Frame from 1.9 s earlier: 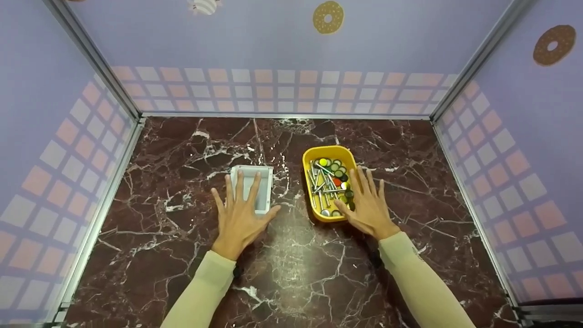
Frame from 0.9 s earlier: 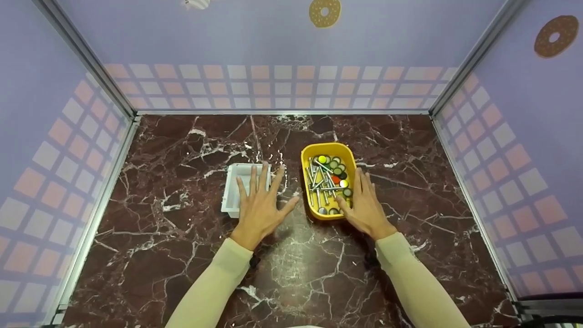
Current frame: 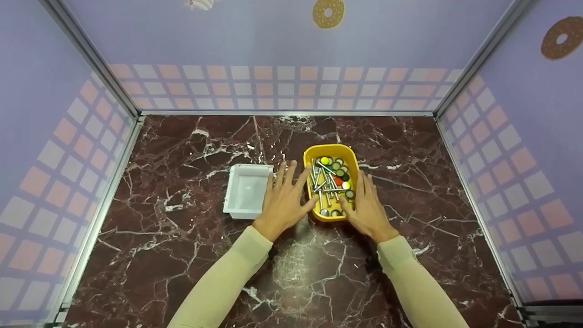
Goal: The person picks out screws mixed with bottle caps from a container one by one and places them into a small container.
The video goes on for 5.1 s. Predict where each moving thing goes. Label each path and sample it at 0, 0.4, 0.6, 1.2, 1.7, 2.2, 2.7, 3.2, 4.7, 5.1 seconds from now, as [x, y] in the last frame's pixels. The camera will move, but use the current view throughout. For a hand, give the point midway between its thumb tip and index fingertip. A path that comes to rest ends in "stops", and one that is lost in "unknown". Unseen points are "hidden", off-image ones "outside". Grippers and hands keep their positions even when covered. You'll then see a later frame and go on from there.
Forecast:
left hand: [310, 177] [315, 178] [319, 178] [330, 176] [330, 172] [328, 171] [324, 170] [326, 171] [327, 177] [322, 179]

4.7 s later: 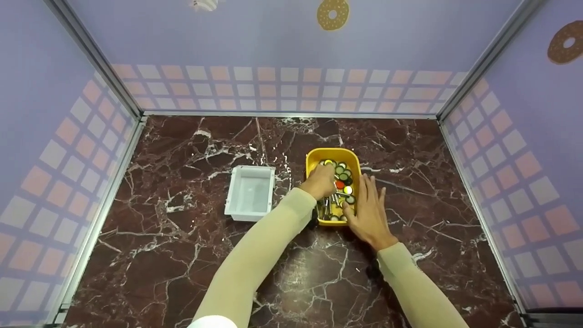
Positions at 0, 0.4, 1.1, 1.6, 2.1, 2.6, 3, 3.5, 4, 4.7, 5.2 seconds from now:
silver metal screw: hidden [330, 180] [308, 176] [278, 174] [257, 182] [257, 193] [262, 194] [268, 194] stops
left hand: [330, 179] [324, 181] [306, 175] [278, 173] [255, 176] [256, 182] [257, 187] [258, 178] [283, 167] [327, 179] [340, 186]

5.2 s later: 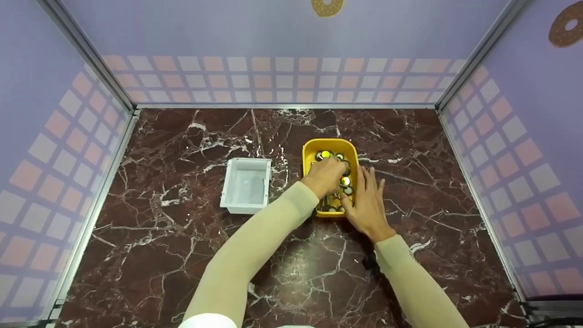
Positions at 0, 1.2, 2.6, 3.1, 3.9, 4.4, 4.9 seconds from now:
silver metal screw: hidden hidden hidden [338, 171] [312, 169] [289, 166] [267, 169]
left hand: [337, 176] [338, 179] [333, 172] [331, 171] [314, 161] [290, 157] [268, 160]

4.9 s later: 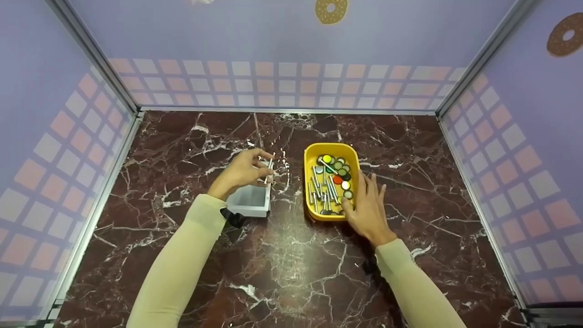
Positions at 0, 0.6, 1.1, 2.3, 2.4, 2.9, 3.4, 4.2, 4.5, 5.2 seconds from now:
silver metal screw: [269, 171] [256, 175] [257, 183] hidden hidden hidden [262, 191] stops
left hand: [270, 163] [255, 168] [254, 176] [277, 158] [282, 159] [310, 162] [331, 171] stops

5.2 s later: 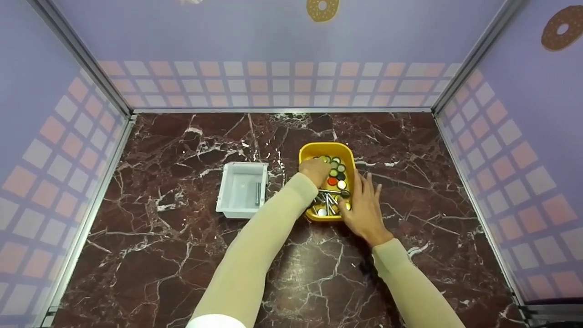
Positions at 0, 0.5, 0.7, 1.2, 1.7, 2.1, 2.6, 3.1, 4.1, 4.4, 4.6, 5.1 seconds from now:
silver metal screw: hidden hidden hidden hidden [318, 171] [306, 173] [292, 172] [275, 174] [246, 181] [245, 184] [244, 187] [246, 191]
left hand: [324, 171] [316, 177] [321, 179] [324, 173] [320, 169] [311, 164] [297, 161] [280, 163] [249, 170] [248, 174] stops

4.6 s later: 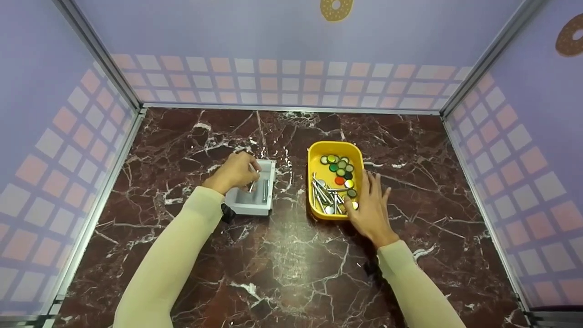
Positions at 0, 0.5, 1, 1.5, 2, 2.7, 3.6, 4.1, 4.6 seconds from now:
left hand: [255, 171] [254, 173] [252, 175] [250, 170] [267, 159] [297, 160] [328, 168] [341, 179] [342, 183]

